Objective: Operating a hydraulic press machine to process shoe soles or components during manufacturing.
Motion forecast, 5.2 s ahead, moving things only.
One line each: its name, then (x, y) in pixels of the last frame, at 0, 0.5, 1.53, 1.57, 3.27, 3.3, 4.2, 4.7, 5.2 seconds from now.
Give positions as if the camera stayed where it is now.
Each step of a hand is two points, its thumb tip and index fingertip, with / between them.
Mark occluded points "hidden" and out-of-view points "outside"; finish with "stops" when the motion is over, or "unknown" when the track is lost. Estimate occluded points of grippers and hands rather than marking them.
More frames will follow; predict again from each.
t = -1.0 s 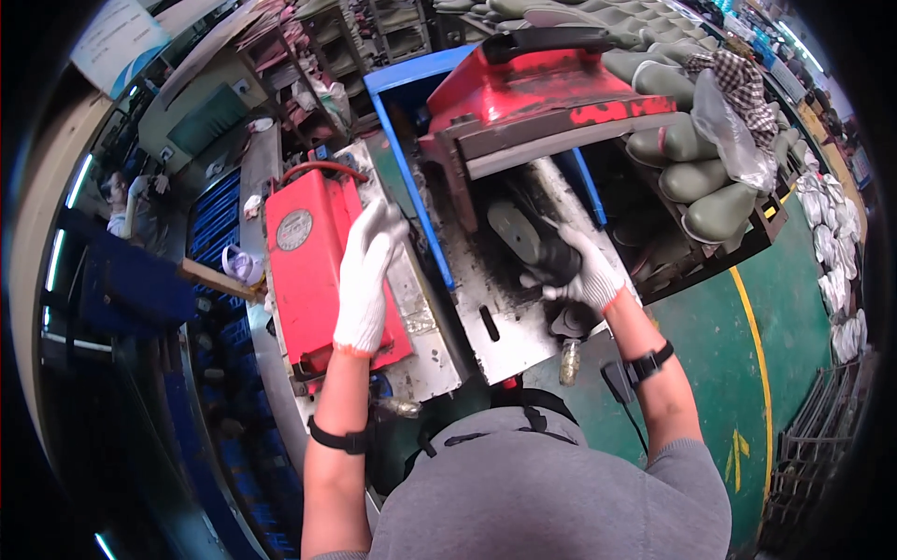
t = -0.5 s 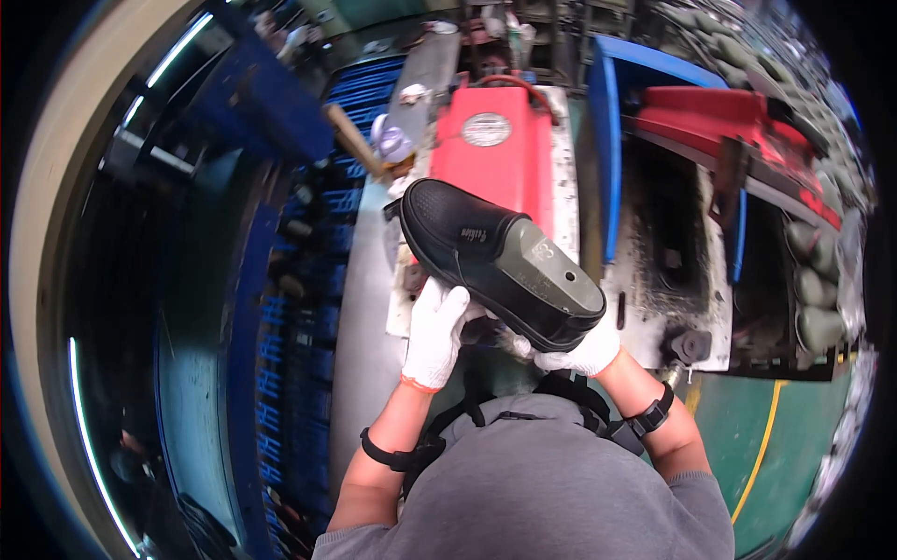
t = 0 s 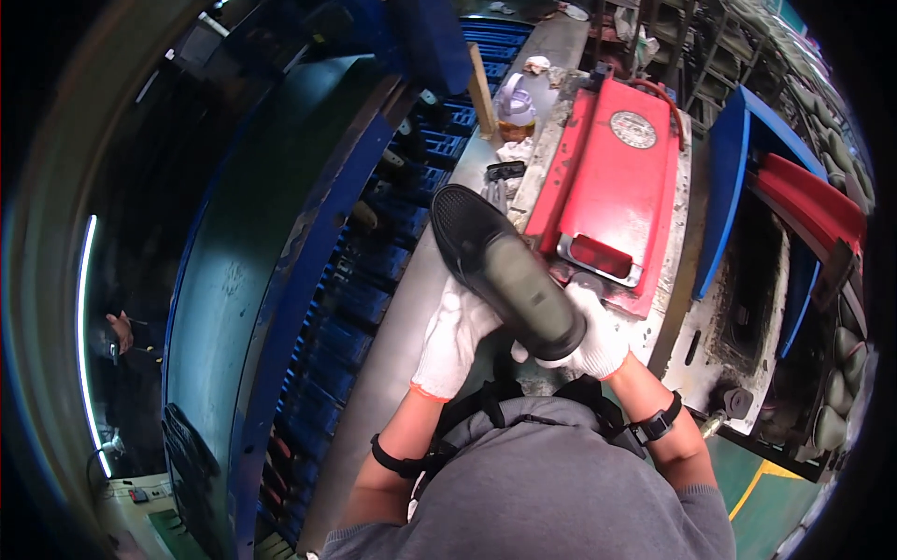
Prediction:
black loafer on a last: (507, 273) (411, 321) (353, 251) stops
left hand: (447, 292)/(475, 269) (395, 311)/(393, 305) (358, 296)/(333, 290) (362, 305)/(336, 298) (400, 328)/(371, 325) (400, 328)/(371, 325) (385, 322)/(357, 322) (289, 329)/(303, 341) (293, 350)/(303, 347)
right hand: (566, 295)/(521, 276) (541, 326)/(541, 294) (576, 329)/(576, 302) (576, 329)/(576, 302) (575, 320)/(580, 297) (575, 320)/(580, 298) (582, 317)/(581, 298) (593, 319)/(588, 300) (589, 323)/(585, 303)

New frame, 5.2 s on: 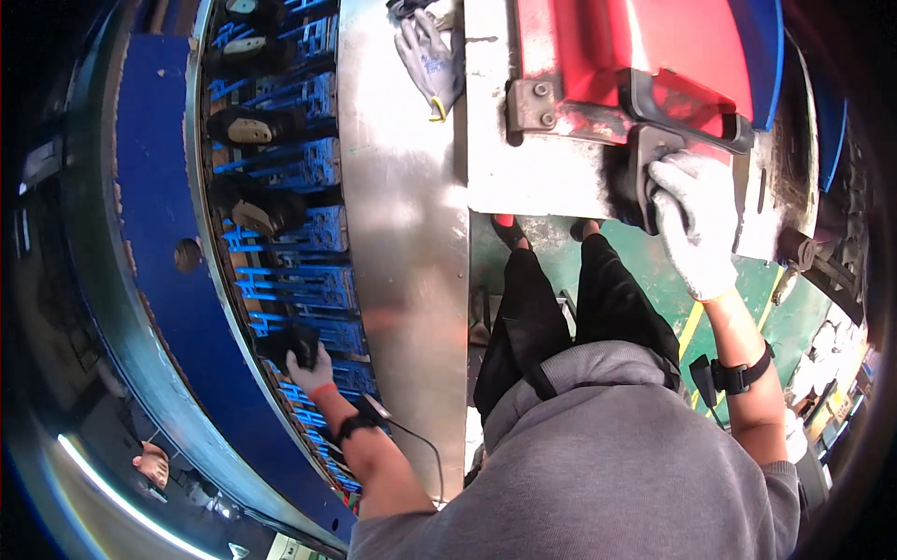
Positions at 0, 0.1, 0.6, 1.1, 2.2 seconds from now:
black shoe with treaded sole: (289, 346) (298, 348) (600, 165) (821, 173) (787, 130)
left hand: (285, 352)/(293, 340) (298, 358)/(304, 343) (568, 369)/(537, 237) unknown
right hand: (665, 197)/(659, 170) (663, 200)/(657, 173) (668, 355)/(700, 182) (834, 175)/(833, 148) (788, 131)/(802, 103)

